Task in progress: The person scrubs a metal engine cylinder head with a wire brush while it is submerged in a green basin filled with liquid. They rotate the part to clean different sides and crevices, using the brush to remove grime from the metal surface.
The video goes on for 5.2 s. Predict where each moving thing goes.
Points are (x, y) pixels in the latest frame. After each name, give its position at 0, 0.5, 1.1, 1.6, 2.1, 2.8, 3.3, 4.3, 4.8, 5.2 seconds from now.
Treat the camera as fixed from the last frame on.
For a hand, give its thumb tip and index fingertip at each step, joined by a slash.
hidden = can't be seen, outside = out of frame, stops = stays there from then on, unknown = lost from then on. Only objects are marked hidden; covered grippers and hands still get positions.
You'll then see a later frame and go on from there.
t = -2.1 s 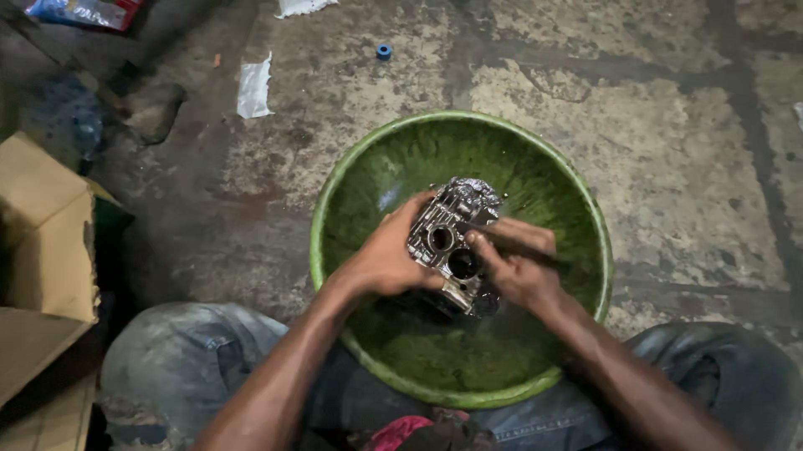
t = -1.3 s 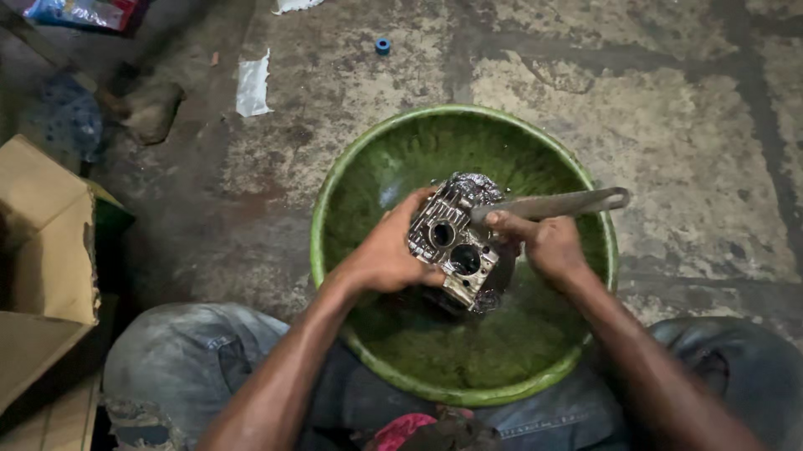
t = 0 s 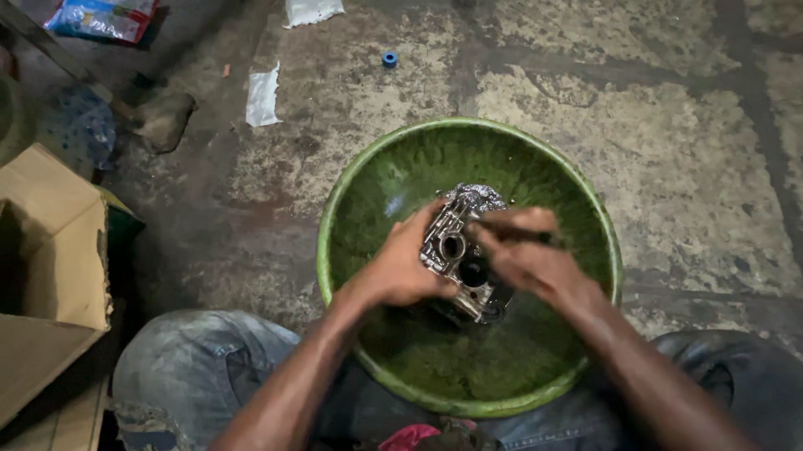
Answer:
metal engine cylinder head: (462, 261) (459, 260) (444, 272) (446, 275) (445, 273) (441, 274) (445, 275) (441, 276) (442, 277) (448, 281)
flat metal scraper blade: (512, 232) (545, 215) (550, 223) (536, 223) (553, 213) (498, 220) (505, 220) (492, 236) (501, 230) (520, 226)
left hand: (453, 291)/(441, 197) (447, 283)/(431, 198) (404, 256)/(432, 215) (438, 235)/(423, 220) (435, 208)/(421, 212) (437, 221)/(419, 207) (435, 221)/(423, 211) (432, 221)/(421, 212) (434, 223)/(424, 215) (440, 231)/(440, 223)
right hand: (477, 229)/(472, 228) (491, 215)/(493, 220) (506, 201)/(517, 223) (499, 208)/(505, 219) (499, 204)/(510, 218) (458, 219)/(458, 223) (473, 220)/(465, 223) (460, 230)/(470, 236) (462, 223)/(460, 227) (470, 225)/(475, 236)

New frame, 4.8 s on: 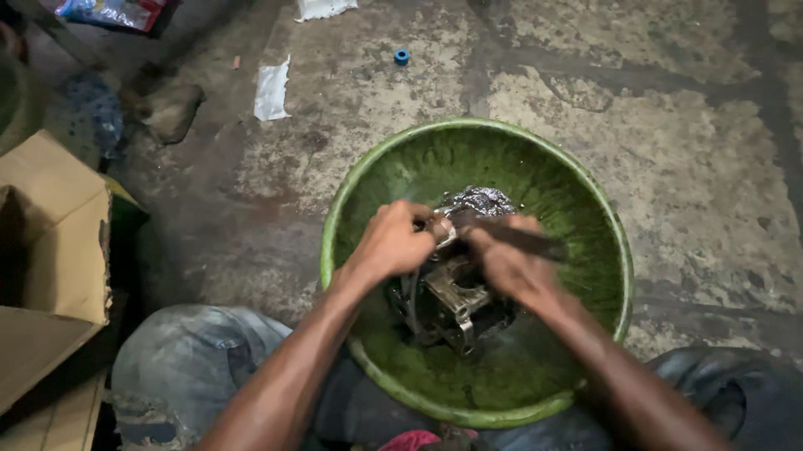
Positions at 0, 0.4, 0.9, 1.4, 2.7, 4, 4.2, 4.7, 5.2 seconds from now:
metal engine cylinder head: (449, 282) (455, 286) (447, 272) (459, 266) (490, 255) stops
flat metal scraper blade: (511, 236) (531, 232) (543, 244) (554, 239) (588, 200) (561, 230) (585, 222) (562, 219) (562, 231)
left hand: (443, 226)/(433, 217) (449, 235)/(449, 226) (407, 219)/(391, 220) (413, 235)/(420, 250) (479, 316)/(490, 252) (480, 320)/(473, 233) (479, 315)/(478, 232) (475, 310)/(480, 247) (472, 306)/(479, 235)
right hand: (471, 227)/(469, 231) (480, 230)/(484, 241) (494, 228)/(493, 236) (504, 221)/(510, 235) (530, 185)/(530, 188) (521, 231)/(518, 215) (515, 234)/(515, 231) (529, 236)/(517, 221) (505, 241)/(507, 228)

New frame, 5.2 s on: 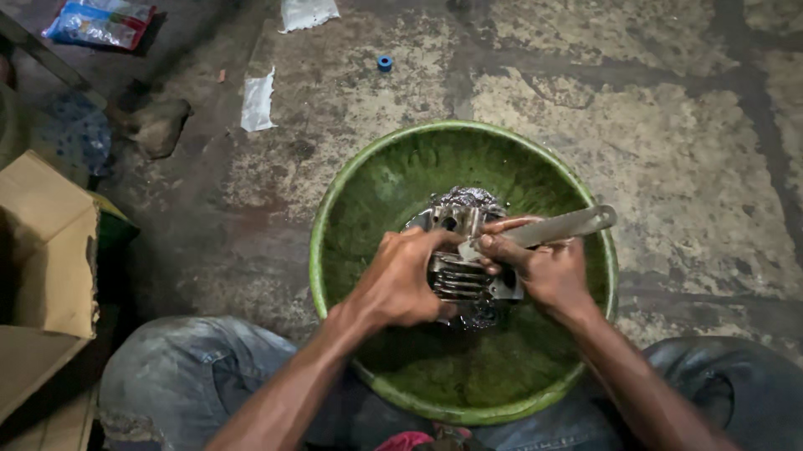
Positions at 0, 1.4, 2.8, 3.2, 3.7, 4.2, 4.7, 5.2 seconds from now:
flat metal scraper blade: (540, 232) (542, 218) (534, 228) (521, 267) (546, 248) (541, 231) (548, 224) (543, 221)
left hand: (454, 309)/(459, 239) (471, 295)/(474, 228) (474, 294)/(477, 228) (472, 284)/(477, 233) (478, 289)/(475, 229) (475, 290)/(475, 212) (485, 294)/(477, 203) (477, 293)/(471, 197)
right hand: (485, 243)/(486, 230) (487, 229)/(490, 219) (481, 234)/(480, 226) (486, 245)/(479, 230) (504, 245)/(498, 232) (480, 243)/(480, 228) stops

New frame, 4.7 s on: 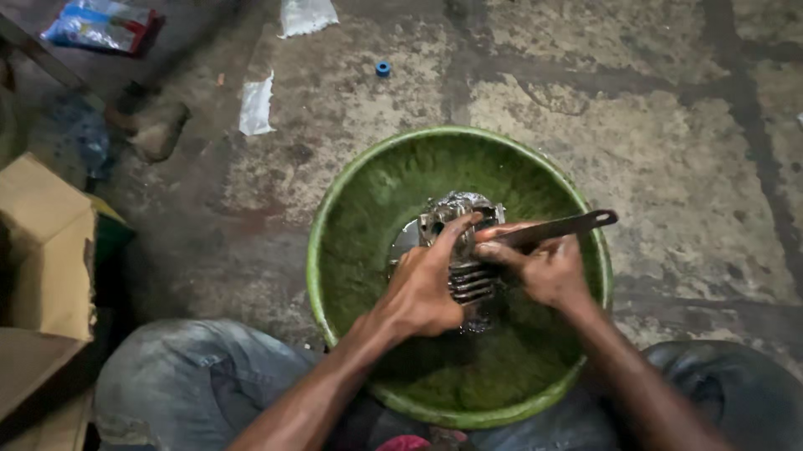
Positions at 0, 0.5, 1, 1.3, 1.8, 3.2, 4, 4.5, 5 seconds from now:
flat metal scraper blade: (542, 232) (537, 229) (515, 246) (523, 292) (532, 218) (572, 208) (534, 221) (570, 233) (506, 249)
left hand: (481, 301)/(472, 211) (472, 300)/(467, 204) (474, 308)/(479, 247) (465, 290)/(477, 235) (467, 304)/(471, 242) (466, 311)/(469, 263) (454, 313)/(461, 230) (465, 305)/(467, 245) (467, 317)/(472, 240)
right hand: (483, 251)/(482, 237) (481, 248)/(479, 236) (477, 263)/(472, 244) (469, 262)/(458, 249) (484, 240)/(477, 232) (516, 219)/(510, 209) (480, 240)/(479, 223) (557, 245)/(540, 235) (514, 261)/(483, 234)

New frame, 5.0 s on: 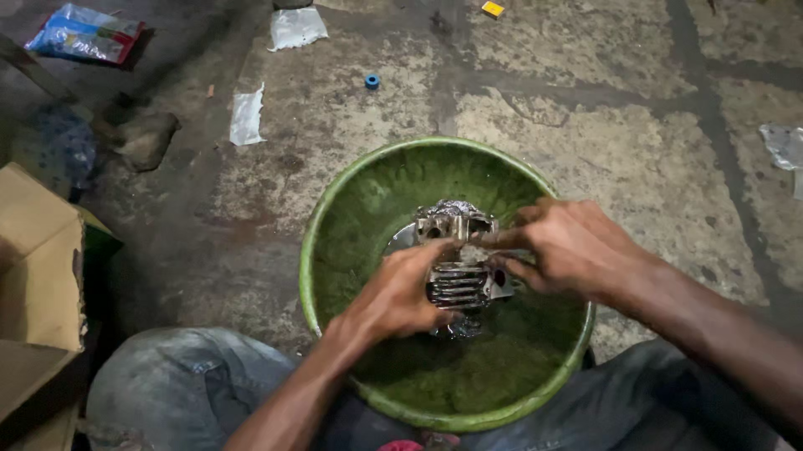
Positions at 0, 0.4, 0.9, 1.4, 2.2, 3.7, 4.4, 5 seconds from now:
flat metal scraper blade: (496, 254) (493, 259) (484, 264) (483, 263) (485, 263) (519, 263) (499, 275) (516, 262)
left hand: (460, 320)/(463, 246) (457, 318)/(459, 244) (460, 309)/(463, 254) (444, 306)/(456, 261) (442, 304)/(463, 249) (443, 309)/(464, 253) (471, 313)/(469, 244) (453, 305)/(445, 247)
right hand: (503, 265)/(473, 241) (505, 274)/(470, 244) (510, 286)/(457, 245) (527, 296)/(457, 245) (504, 282)/(470, 256) (530, 280)/(502, 249) (488, 288)/(482, 262) (516, 283)/(499, 243)

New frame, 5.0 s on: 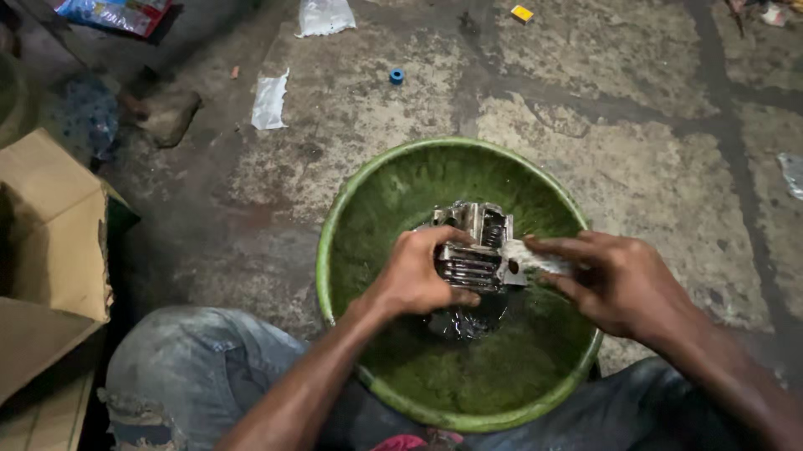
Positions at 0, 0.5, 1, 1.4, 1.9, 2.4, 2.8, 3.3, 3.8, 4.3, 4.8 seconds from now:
metal engine cylinder head: (476, 251) (473, 254) (473, 255) (476, 255) (476, 255) (474, 247) (470, 239) (482, 237) (468, 262) (448, 250) (449, 254)
flat metal scraper blade: (542, 262) (506, 257) (499, 271) (506, 274) (518, 272) (514, 273) (523, 274) (536, 269) (547, 262) (509, 245) (518, 240)
left hand: (474, 300)/(470, 242) (478, 303)/(477, 248) (476, 306)/(478, 254) (473, 308)/(475, 258) (473, 305)/(473, 252) (470, 292)/(461, 237) (471, 282)/(461, 233) (491, 282)/(476, 233) (502, 265)/(464, 226) (455, 229)/(426, 189) (442, 238)/(419, 190)
right hand: (540, 283)/(526, 242) (531, 284)/(472, 239) (529, 297)/(483, 257) (533, 305)/(491, 262) (558, 302)/(513, 267) (541, 297)/(510, 262) (537, 297)/(522, 269) (552, 315)/(534, 266) (540, 273)/(538, 245) (507, 252)/(509, 232) (514, 251)/(512, 227)

